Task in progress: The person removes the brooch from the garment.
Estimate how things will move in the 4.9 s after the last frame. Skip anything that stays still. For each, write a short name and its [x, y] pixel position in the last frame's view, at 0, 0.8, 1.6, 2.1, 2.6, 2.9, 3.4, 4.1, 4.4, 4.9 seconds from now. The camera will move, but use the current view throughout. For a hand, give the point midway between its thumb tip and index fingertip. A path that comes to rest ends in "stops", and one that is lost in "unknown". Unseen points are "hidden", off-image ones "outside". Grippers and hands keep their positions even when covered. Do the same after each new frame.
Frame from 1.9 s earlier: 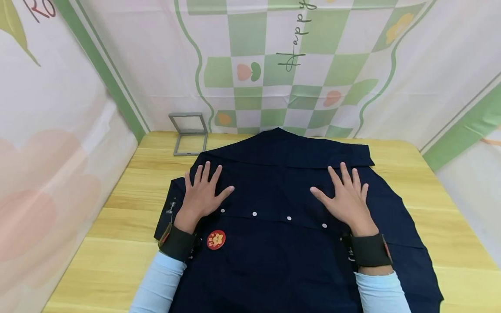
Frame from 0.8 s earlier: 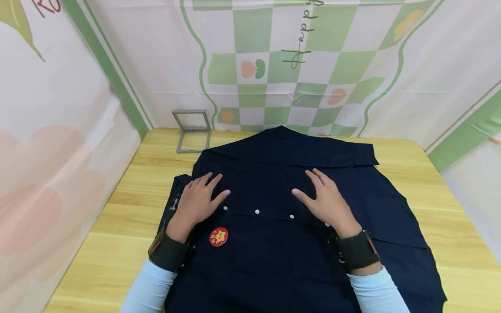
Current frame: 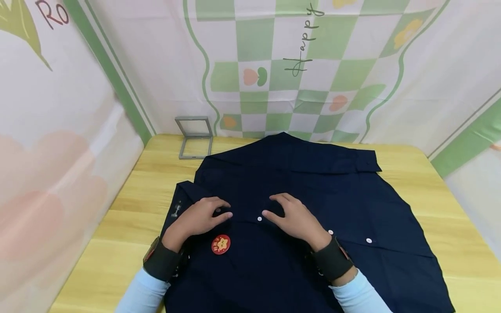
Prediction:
left hand: [239, 213] [234, 225] [229, 237] [225, 240] [225, 243] [227, 246] stops
right hand: [275, 205] [245, 219] [233, 239] [232, 246] stops

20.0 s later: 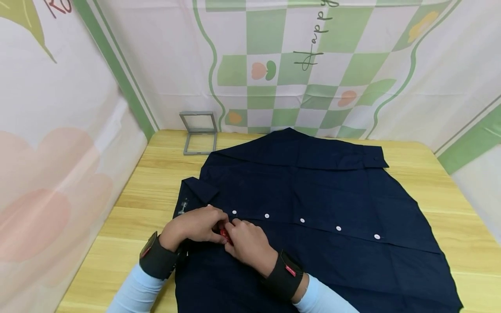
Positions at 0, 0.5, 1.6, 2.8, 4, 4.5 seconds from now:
right hand: [234, 239] [233, 245] [234, 250] [243, 232] [242, 240] [239, 242]

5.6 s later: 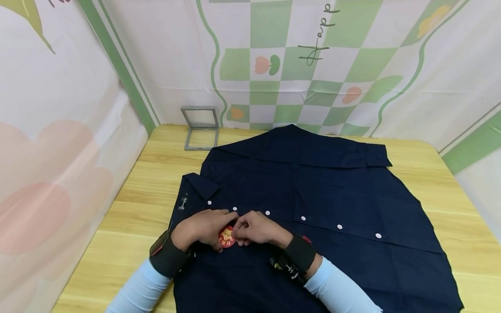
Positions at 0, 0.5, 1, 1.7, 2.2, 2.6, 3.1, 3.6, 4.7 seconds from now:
round red brooch with yellow star: [227, 237] [228, 237] [229, 237] [230, 238] [233, 238] [234, 238] [249, 232] [256, 230] [276, 220]
left hand: [237, 240] [238, 239] [239, 240] [238, 240] [238, 241] [239, 240] [239, 240] [240, 240] [282, 227]
right hand: [240, 238] [241, 238] [244, 238] [245, 239] [247, 240] [249, 240] [263, 234] [271, 231] [291, 221]

